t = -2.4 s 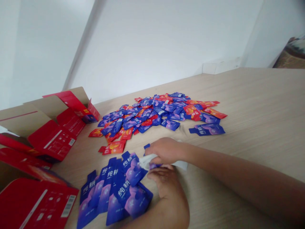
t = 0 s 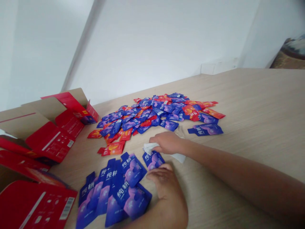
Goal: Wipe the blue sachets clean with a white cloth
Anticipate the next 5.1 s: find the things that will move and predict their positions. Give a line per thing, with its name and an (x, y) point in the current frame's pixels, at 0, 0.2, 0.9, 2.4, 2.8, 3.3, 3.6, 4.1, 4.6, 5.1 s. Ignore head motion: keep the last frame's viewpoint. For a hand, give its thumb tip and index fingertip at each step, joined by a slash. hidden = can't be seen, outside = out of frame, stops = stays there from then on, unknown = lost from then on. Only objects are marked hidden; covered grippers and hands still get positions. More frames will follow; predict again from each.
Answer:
white cloth: (150, 148) (148, 167) (147, 162) (146, 164) (152, 146) (150, 153) (148, 151) (153, 146) (149, 157) (146, 167)
right hand: (155, 150)/(152, 145) (152, 167)/(150, 161) (153, 164)/(150, 158) (151, 166)/(149, 160) (155, 150)/(153, 144) (155, 155)/(152, 149) (153, 154)/(151, 150) (157, 149)/(154, 145) (154, 159)/(151, 154) (152, 167)/(150, 161)

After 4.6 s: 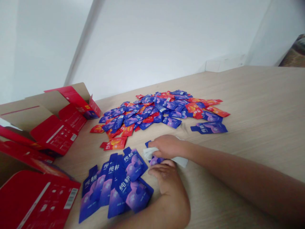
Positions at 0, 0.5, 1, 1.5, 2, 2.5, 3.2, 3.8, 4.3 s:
white cloth: (150, 153) (147, 163) (149, 148) (154, 143) (150, 150) (148, 161) (149, 160) (147, 162) (153, 142)
right hand: (155, 155)/(152, 150) (153, 162)/(151, 157) (155, 152)/(153, 146) (158, 145)/(156, 140) (155, 153)/(152, 147) (153, 162)/(150, 157) (155, 160)/(152, 155) (153, 161)/(150, 155) (157, 145)/(155, 140)

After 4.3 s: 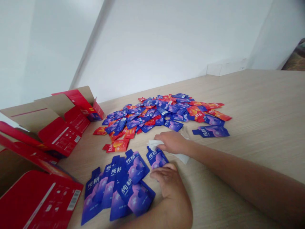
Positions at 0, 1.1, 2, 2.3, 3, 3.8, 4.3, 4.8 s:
white cloth: (155, 144) (152, 157) (155, 146) (150, 152) (149, 147) (149, 152) (155, 147) (150, 161)
left hand: (165, 175)/(162, 168) (165, 174)/(160, 167) (164, 175)/(161, 168) (164, 174)/(160, 168) (164, 173)/(160, 169) (164, 174)/(160, 169) (164, 175)/(163, 167) (170, 172)/(169, 164)
right hand: (159, 148)/(157, 142) (158, 159)/(154, 154) (160, 149)/(157, 144) (155, 156)/(152, 150) (154, 151)/(152, 146) (155, 155)/(151, 149) (160, 149)/(157, 144) (155, 164)/(153, 158)

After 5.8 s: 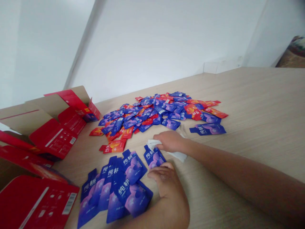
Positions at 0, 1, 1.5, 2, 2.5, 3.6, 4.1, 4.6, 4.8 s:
white cloth: (154, 144) (146, 152) (152, 144) (149, 154) (146, 166) (155, 144) (148, 160) (146, 159) (149, 160)
right hand: (157, 147)/(156, 141) (151, 155)/(148, 149) (156, 147)/(155, 141) (154, 156)/(151, 149) (152, 168)/(150, 162) (158, 147)/(157, 141) (154, 163)/(151, 157) (152, 162)/(150, 155) (155, 163)/(152, 157)

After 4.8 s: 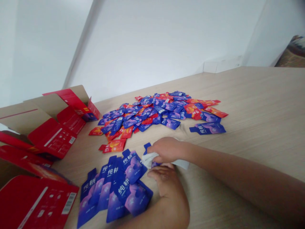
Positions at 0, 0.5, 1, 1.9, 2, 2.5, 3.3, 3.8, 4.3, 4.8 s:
white cloth: (149, 159) (147, 160) (153, 144) (146, 163) (148, 156) (145, 156) (147, 163) (148, 150) (154, 144) (152, 149)
left hand: (161, 172)/(157, 167) (161, 173)/(157, 167) (161, 173)/(158, 167) (160, 173)/(156, 167) (161, 172)/(157, 166) (162, 171)/(157, 169) (161, 173)/(156, 168) (164, 172)/(161, 167) (164, 174)/(162, 165) (166, 173)/(164, 166)
right hand: (155, 163)/(151, 156) (152, 162)/(150, 156) (156, 147)/(155, 141) (151, 166)/(150, 160) (153, 160)/(150, 153) (150, 159)/(147, 153) (151, 165)/(150, 159) (153, 153)/(151, 148) (157, 146)/(155, 141) (156, 152)/(154, 147)

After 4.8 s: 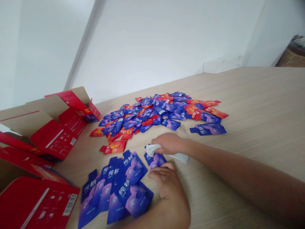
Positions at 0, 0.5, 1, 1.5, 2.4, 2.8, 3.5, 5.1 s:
white cloth: (152, 149) (149, 163) (149, 153) (153, 146) (145, 156) (152, 147) (152, 146) (148, 158)
left hand: (166, 174)/(164, 166) (167, 173)/(163, 166) (162, 173)/(159, 169) (162, 173)/(157, 170) (162, 173)/(157, 169) (162, 174)/(158, 169) (162, 173)/(159, 170) (169, 172)/(167, 165)
right hand: (157, 152)/(155, 147) (154, 165)/(151, 159) (153, 157)/(151, 152) (157, 148)/(155, 142) (151, 160)/(147, 154) (156, 149)/(154, 144) (156, 149)/(154, 143) (154, 159)/(152, 155)

